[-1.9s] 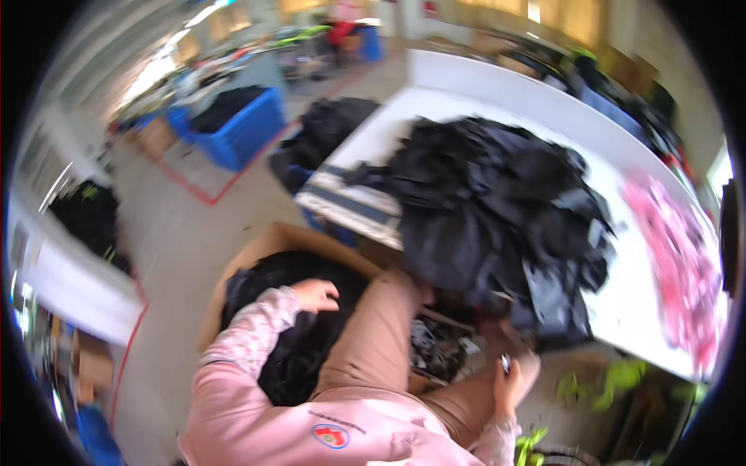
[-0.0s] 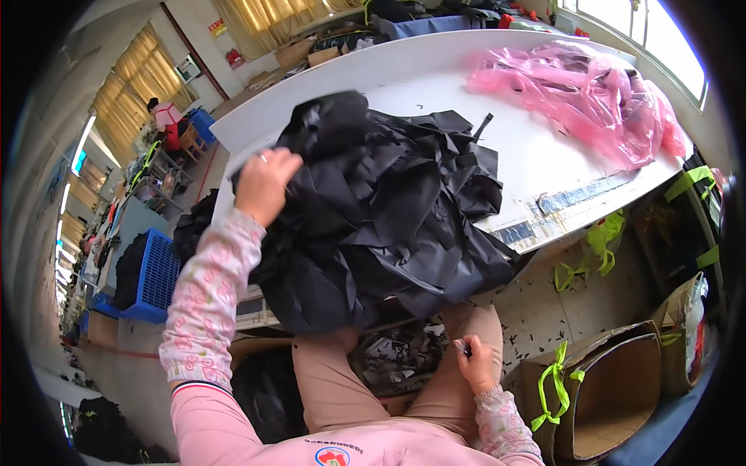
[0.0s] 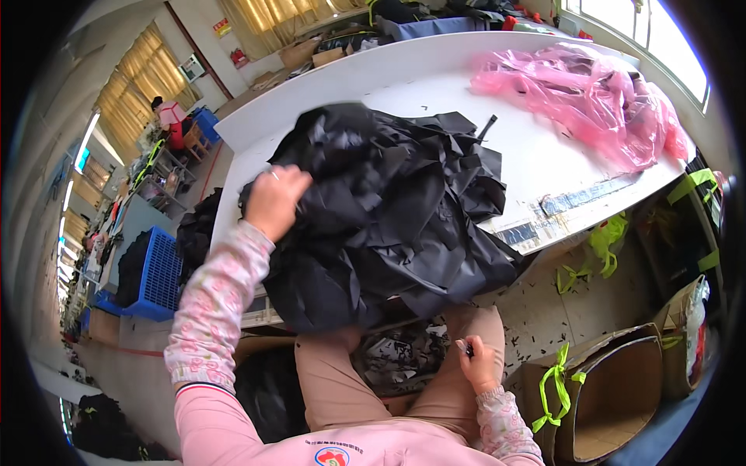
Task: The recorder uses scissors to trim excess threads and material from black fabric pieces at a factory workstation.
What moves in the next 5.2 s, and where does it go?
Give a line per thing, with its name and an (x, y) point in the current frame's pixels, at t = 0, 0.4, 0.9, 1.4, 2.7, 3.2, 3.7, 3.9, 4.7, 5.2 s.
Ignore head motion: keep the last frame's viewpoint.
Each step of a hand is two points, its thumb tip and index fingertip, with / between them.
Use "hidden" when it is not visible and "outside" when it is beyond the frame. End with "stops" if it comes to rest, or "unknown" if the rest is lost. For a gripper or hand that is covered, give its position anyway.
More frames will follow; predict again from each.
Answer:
small thread snips: (466, 347) (464, 345) (468, 346) (459, 349) (487, 371) (440, 387) (447, 375) (448, 352) (431, 354) (479, 339)
bunch of black fabric: (330, 142) (302, 157) hidden hidden hidden hidden hidden hidden hidden hidden
black fabric piece: hidden hidden hidden (332, 195) (402, 377) (395, 411) (397, 414) (393, 399) (378, 387) (396, 362)
left hand: (294, 196)/(309, 180) (329, 241)/(324, 233) (311, 158)/(310, 175) (320, 172)/(322, 172) (390, 429)/(399, 421) (393, 420)/(397, 400) (395, 411)/(397, 397) (383, 390)/(378, 382) (360, 358)/(357, 362) (366, 363)/(363, 363)
right hand: (459, 347)/(465, 343) (461, 343)/(468, 341) (463, 342)/(471, 341) (454, 346)/(462, 345) (456, 375)/(458, 361) (424, 399)/(415, 385) (432, 383)/(419, 363) (431, 366)/(422, 336) (420, 369)/(417, 342) (452, 344)/(462, 313)

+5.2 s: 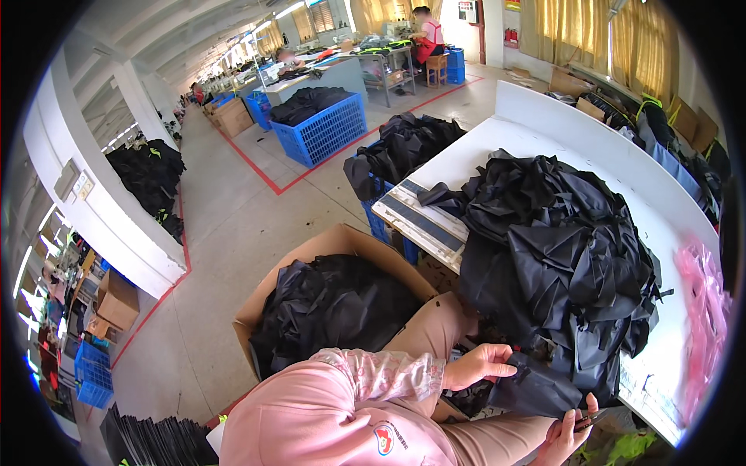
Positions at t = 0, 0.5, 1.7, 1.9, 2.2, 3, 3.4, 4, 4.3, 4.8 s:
small thread snips: (586, 421) (580, 422) (554, 421) (527, 390) (526, 392) (533, 391) (544, 390) (523, 390) (506, 387) (502, 388)
black fabric piece: (532, 389) (519, 387) (523, 386) (522, 385) (511, 381) (502, 401) (497, 405) (505, 374) stops
left hand: (514, 371)/(511, 370) (512, 362)/(515, 351) (497, 379)/(508, 368) (501, 382)/(512, 373) (502, 375)/(510, 368) (500, 394)/(510, 386) (499, 396)/(508, 391) (501, 377)/(505, 372) (497, 376)/(502, 371) (495, 384)/(499, 378)
right hand: (574, 409)/(592, 395) (568, 411)/(579, 401) (546, 404)/(561, 396) (516, 386)/(532, 378) (517, 387)/(527, 385) (515, 389)/(520, 392) (517, 390)/(524, 385) (511, 396)/(511, 394) (496, 395)/(487, 400) (490, 392)/(493, 400)

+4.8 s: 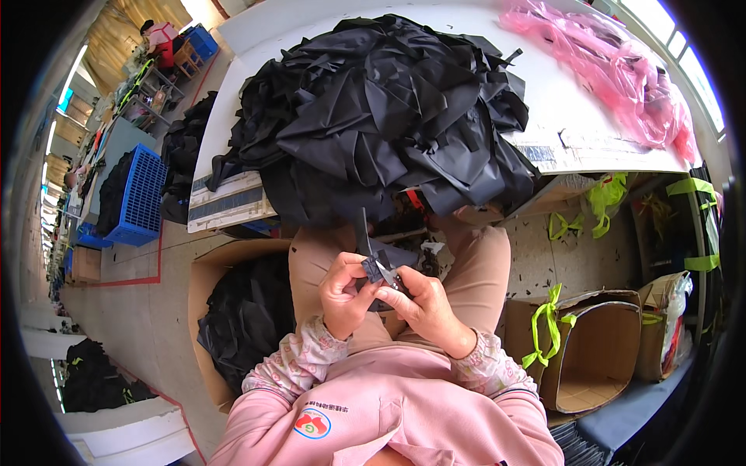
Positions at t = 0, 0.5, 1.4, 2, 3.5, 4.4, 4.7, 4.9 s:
small thread snips: (390, 278) (395, 278) (413, 291) (418, 294) (415, 308) (409, 284) (408, 287) (415, 283)
black fabric piece: (378, 263) (383, 268) (395, 296) (397, 306) (393, 336) (397, 290) stops
left hand: (380, 281)/(377, 274) (384, 288)/(381, 279) (386, 305)/(390, 296) (388, 313)/(389, 305) (382, 327)/(384, 324) (391, 289)/(395, 284) (395, 293)/(397, 286) (391, 289)/(391, 283)
right hand: (380, 293)/(396, 295) (385, 292)/(400, 297) (409, 311)/(431, 298) (416, 313)/(436, 302) (417, 328)/(431, 312) (404, 305)/(428, 296) (403, 304)/(428, 295) (411, 299)/(437, 294)

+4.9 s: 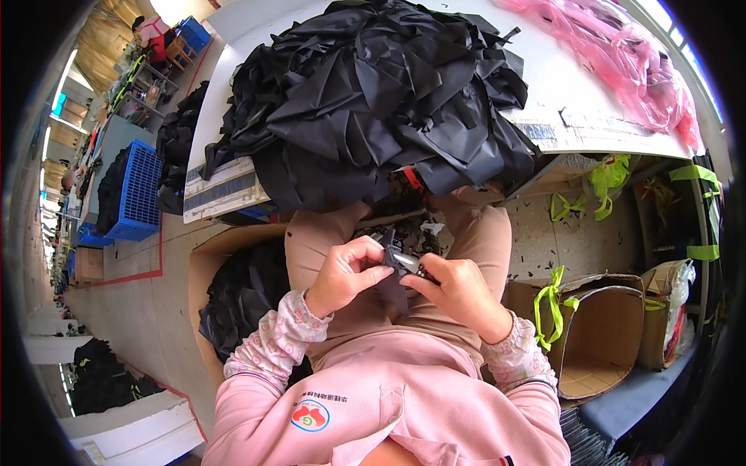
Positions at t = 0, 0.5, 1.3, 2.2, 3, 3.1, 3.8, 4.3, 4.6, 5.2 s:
small thread snips: (411, 266) (441, 245) (435, 264) (432, 206) (485, 231) (477, 232) (435, 224) (503, 237) (504, 231) (410, 240)
black fabric piece: hidden hidden (292, 51) (358, 279) (402, 251) (402, 222) (390, 233) (395, 234) (400, 232) (374, 251)
left hand: (387, 272)/(387, 266) (251, 358)/(243, 352) (246, 62)/(249, 67) (313, 272)/(351, 281) (392, 252)/(378, 227) (402, 252)/(382, 221) (374, 244)/(385, 233) (352, 249)/(355, 223) (361, 248)/(360, 225) (376, 247)/(360, 218)
right hand: (408, 282)/(435, 277) (431, 253)/(446, 246) (427, 269)/(434, 265) (407, 227)/(406, 207) (449, 222)/(460, 211) (433, 229)/(447, 212) (411, 247)/(412, 223) (458, 248)/(471, 221) (464, 236)/(474, 215) (392, 243)/(395, 226)

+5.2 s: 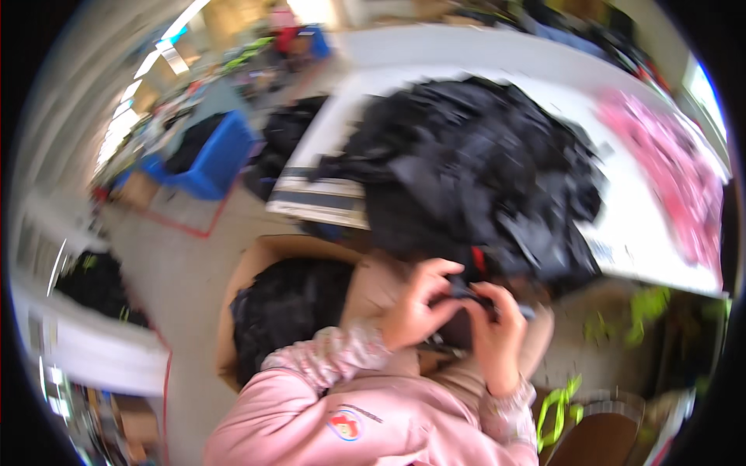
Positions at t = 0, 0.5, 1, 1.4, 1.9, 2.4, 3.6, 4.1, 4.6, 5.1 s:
small thread snips: (490, 308) (488, 309) (508, 315) (490, 321) (508, 303) (503, 305) (462, 319) (468, 321) (477, 328) (473, 337)
black fabric piece: (458, 305) (447, 321) (448, 346) (455, 335) (466, 334) (458, 309) (451, 311) (451, 317) (459, 324) (458, 341)
left hand: (461, 303)/(461, 275) (460, 306)/(461, 296) (475, 311)/(478, 309) (455, 331)/(464, 319) (458, 328)/(464, 319) (452, 313)/(455, 307) (448, 321)/(450, 313) (446, 326)/(450, 317) (449, 331)/(454, 324) (447, 345)/(450, 339)
right hand: (475, 305)/(484, 292) (481, 300)/(480, 300) (487, 319)/(489, 310) (475, 318)/(479, 321) (476, 315)/(482, 308) (486, 311)/(502, 302) (449, 331)/(459, 336) (454, 330)/(462, 337) (468, 344)/(487, 346) (465, 352)/(487, 347)

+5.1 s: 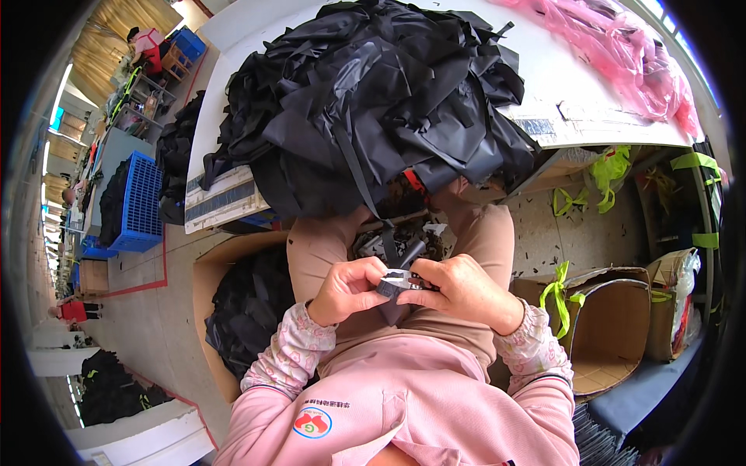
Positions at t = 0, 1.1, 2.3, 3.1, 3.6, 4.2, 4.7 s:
small thread snips: (408, 281) (410, 306) (399, 306) (392, 268) (390, 269) (414, 233) (418, 197)
black fabric piece: (394, 291) (384, 323) (381, 326) (380, 263) (379, 263) (370, 267) (350, 279)
left hand: (385, 301)/(385, 293) (369, 319)/(375, 317) (371, 322)/(377, 321) (373, 272)/(376, 265) (372, 274)/(371, 266) (368, 277)/(367, 268) (323, 301)/(323, 293)
right hand: (406, 301)/(430, 284) (412, 330)/(426, 305) (404, 326)/(415, 304) (387, 292)/(410, 275) (383, 291)/(406, 275) (397, 249)/(415, 240) (396, 204)/(399, 206)

